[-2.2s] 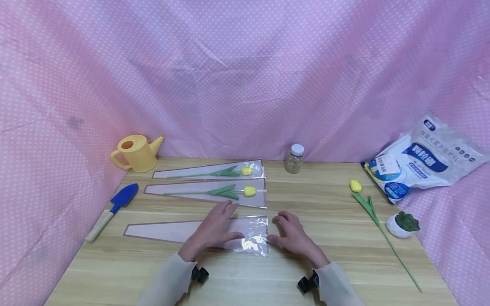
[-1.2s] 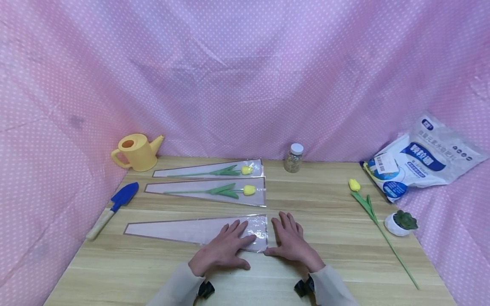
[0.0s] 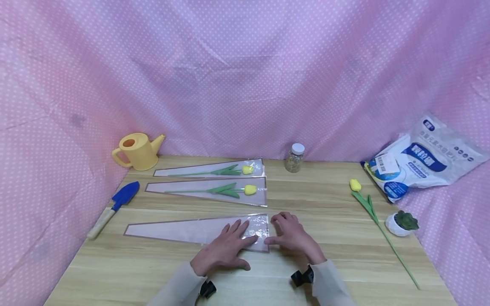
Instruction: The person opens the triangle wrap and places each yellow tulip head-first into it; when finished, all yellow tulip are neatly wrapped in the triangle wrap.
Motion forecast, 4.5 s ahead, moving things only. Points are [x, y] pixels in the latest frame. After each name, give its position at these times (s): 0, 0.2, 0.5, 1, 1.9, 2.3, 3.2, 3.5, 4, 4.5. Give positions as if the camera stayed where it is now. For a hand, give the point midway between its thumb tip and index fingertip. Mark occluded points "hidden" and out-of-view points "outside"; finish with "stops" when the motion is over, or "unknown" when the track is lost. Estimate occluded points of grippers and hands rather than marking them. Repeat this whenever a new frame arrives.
left hand: [253, 256] [254, 255] [252, 254] [250, 262] [250, 263] [250, 263] [253, 231] [253, 232] [249, 233] [247, 229]
right hand: [266, 233] [266, 234] [265, 235] [266, 235] [261, 233] [257, 229] [260, 219] [259, 217] [257, 217] [254, 220]

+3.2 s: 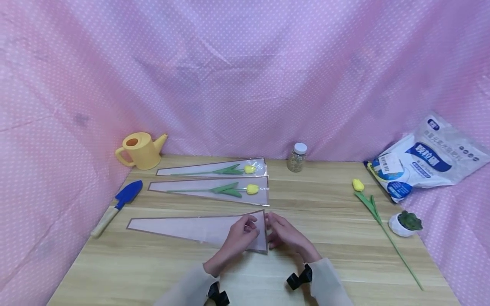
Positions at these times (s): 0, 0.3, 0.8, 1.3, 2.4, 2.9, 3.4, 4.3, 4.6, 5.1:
left hand: [255, 230] [255, 231] [251, 233] [250, 229] [256, 223] [251, 220] stops
right hand: [262, 219] [261, 216] [259, 217] [256, 219] [260, 215] [264, 220] [266, 222] [314, 206] [336, 202] [374, 211]

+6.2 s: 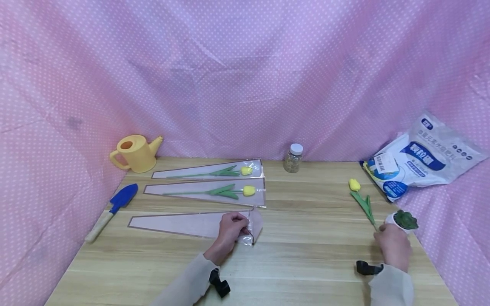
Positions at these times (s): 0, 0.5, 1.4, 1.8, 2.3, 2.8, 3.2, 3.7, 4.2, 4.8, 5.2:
yellow tulip with green stem: [373, 223] [368, 222] [357, 216] [349, 214] [342, 207] [337, 203] [335, 201] [335, 201] [338, 203] [332, 206] [321, 210]
right hand: [382, 236] [375, 233] [357, 225] [347, 219] [337, 212] [333, 206] [329, 204] [326, 201] [330, 203] [322, 206] [312, 210]

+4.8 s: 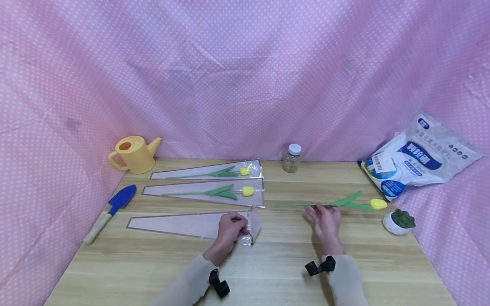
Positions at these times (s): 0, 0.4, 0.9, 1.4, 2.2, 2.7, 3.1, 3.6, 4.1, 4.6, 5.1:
yellow tulip with green stem: [330, 205] [320, 209] [311, 210] [302, 212] [295, 212] [285, 213] [277, 212] [269, 215] [262, 214] [260, 215] [256, 215]
left hand: [245, 224] [245, 224] [246, 224] [246, 220] [247, 219] [248, 219] [247, 218] [249, 219] stops
right hand: [320, 205] [310, 209] [301, 211] [291, 214] [298, 206] [291, 210] [292, 208] [285, 210] [281, 212] stops

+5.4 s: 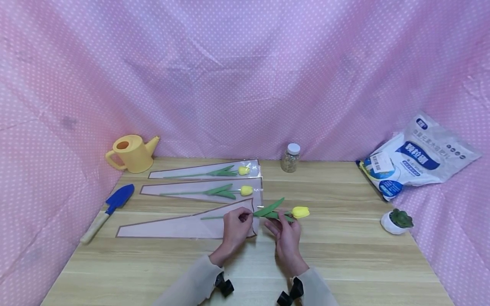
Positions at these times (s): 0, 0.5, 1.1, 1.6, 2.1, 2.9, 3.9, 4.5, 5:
triangular clear flower wrap: [195, 225] [197, 226] [195, 226] [196, 227] [197, 227] [199, 228] [218, 217] stops
yellow tulip with green stem: [253, 214] [256, 213] [253, 215] [248, 217] [243, 217] [237, 220] [250, 210] [247, 215] [244, 213]
left hand: [250, 217] [250, 216] [249, 217] [252, 218] [253, 219] [259, 218] [223, 216] stops
right hand: [280, 213] [284, 211] [279, 213] [274, 215] [276, 214] [271, 216] [288, 209] [284, 211] [290, 207]

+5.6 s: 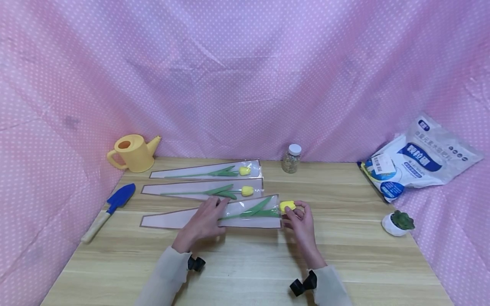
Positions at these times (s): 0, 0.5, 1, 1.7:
triangular clear flower wrap: [218, 216] [218, 215] [218, 216] [205, 216]
yellow tulip with green stem: [239, 216] [228, 218] [218, 220] [205, 219]
left hand: [225, 216] [225, 215] [225, 215] [215, 216]
right hand: [289, 208] [284, 208] [276, 212] [277, 213]

